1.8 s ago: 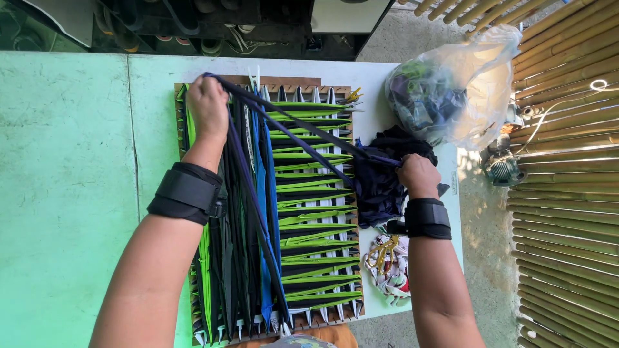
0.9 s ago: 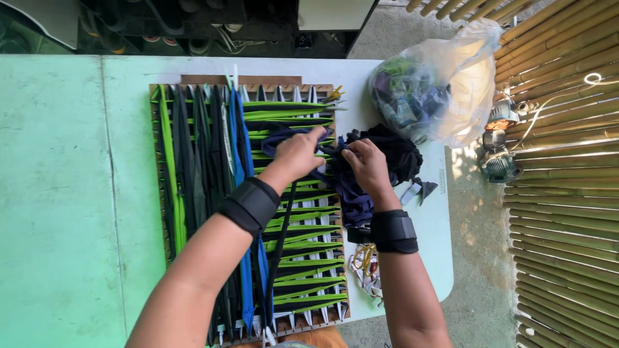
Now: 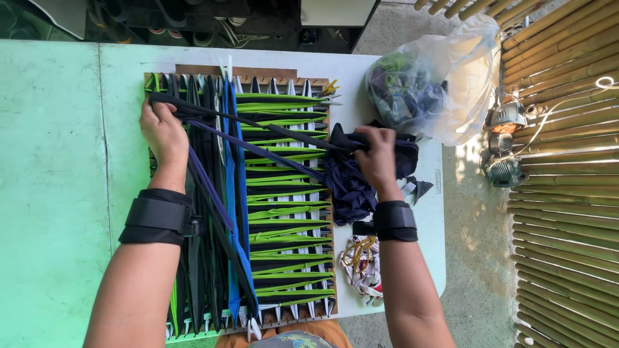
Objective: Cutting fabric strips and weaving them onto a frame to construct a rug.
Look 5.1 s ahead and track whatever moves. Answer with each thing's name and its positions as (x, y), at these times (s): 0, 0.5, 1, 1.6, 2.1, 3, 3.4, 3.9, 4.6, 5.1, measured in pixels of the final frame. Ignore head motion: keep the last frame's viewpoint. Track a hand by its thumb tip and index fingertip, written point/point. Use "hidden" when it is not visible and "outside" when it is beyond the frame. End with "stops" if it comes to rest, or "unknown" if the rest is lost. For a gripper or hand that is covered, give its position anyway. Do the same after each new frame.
navy fabric strip: (193, 130) (217, 130) (261, 67) (261, 124) (239, 6) (241, 64) (238, 73) (240, 61) (256, 62) (260, 74)
black fabric strip: (247, 122) (294, 98) (259, 120) (274, 138) (296, 103) (245, 55) (241, 51) (244, 45) (264, 54) (283, 77)
left hand: (158, 102)/(169, 109) (217, 105)/(215, 102) (268, 79)/(266, 75) (270, 138)/(271, 149) outside (236, 57)/(228, 58) (240, 79)/(237, 79) (245, 90)/(243, 83) (254, 101)/(247, 88) (227, 56)/(222, 50)
right hand: (358, 153)/(359, 130) (422, 92)/(421, 86) (250, 142)/(259, 147) (269, 104)/(259, 112) (307, 57)/(297, 59) (237, 51)/(242, 62) (232, 53)/(236, 58) (238, 54)/(244, 54) (254, 77)/(263, 74) (254, 96)/(261, 93)

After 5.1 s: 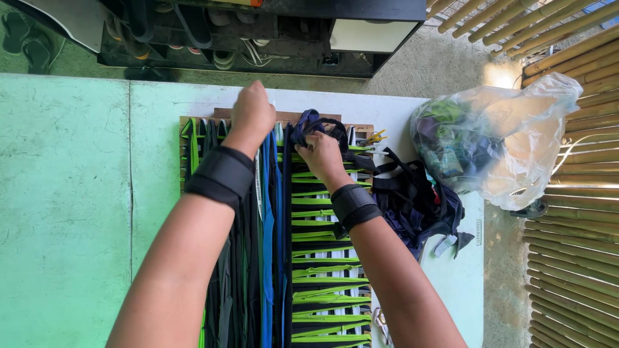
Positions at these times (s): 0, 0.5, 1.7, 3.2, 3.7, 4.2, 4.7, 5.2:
navy fabric strip: (306, 124) (308, 131) (313, 199) outside outside (314, 347) outside outside
black fabric strip: (331, 129) (335, 136) (321, 185) outside outside (299, 326) outside outside
white clothespin: (271, 106) (278, 112) (292, 123) (292, 123) hidden hidden hidden hidden
left hand: (272, 103)/(267, 96) (280, 94)/(270, 93) (309, 161)/(318, 179) outside/(341, 326) (326, 330)/(324, 298) (292, 317)/(289, 307) (302, 328)/(299, 325) (313, 342)/(321, 342)
right hand: (298, 147)/(305, 143) (301, 156)/(305, 151) (309, 235)/(306, 216) outside outside outside outside/(370, 339) (317, 333)/(321, 337)

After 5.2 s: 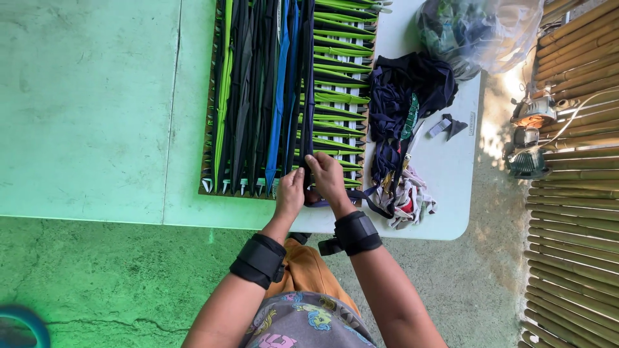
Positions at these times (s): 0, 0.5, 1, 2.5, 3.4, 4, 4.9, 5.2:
navy fabric strip: (309, 184) (346, 154) (308, 190) (307, 176) (302, 185) (305, 183) (304, 175) (304, 171)
black fabric strip: (307, 179) (299, 180) (300, 195) (305, 183) (300, 199) (300, 197) stops
left hand: (302, 167)/(309, 179) (297, 186)/(298, 196) (302, 190)/(300, 198) (306, 181)/(302, 180) (300, 215)/(294, 224) (298, 183)/(308, 181) (295, 188)/(297, 190) (298, 187)/(299, 190)
right hand: (306, 158)/(309, 169) (349, 163)/(346, 159) (311, 220)/(310, 218) (302, 195)/(308, 197) (294, 200)/(304, 204) (297, 204)/(303, 206) (305, 202)/(307, 197) (306, 210)/(312, 212)

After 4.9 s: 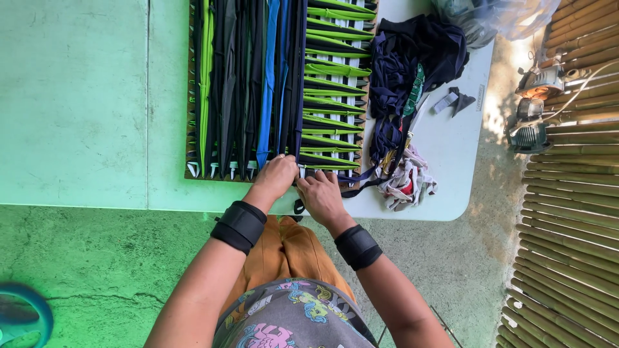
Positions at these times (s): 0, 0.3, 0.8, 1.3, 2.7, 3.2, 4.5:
navy fabric strip: (298, 159) (298, 155) (296, 153) (294, 154) (339, 161) (366, 53) hidden
black fabric strip: (297, 179) (296, 179) (300, 173) (301, 176) (344, 163) (369, 52) outside
white clothespin: hidden hidden hidden (274, 180) hidden (292, 186) (292, 186)
left hand: (288, 173)/(291, 175) (291, 172)/(293, 175) (286, 168)/(288, 169) (283, 192)/(266, 197) (316, 167)/(315, 157) (346, 79)/(340, 73) unknown
right hand: (299, 189)/(301, 184) (301, 197)/(306, 198) (301, 164)/(306, 160) (296, 166)/(301, 158) (375, 185)/(374, 172) (407, 35)/(404, 15) outside

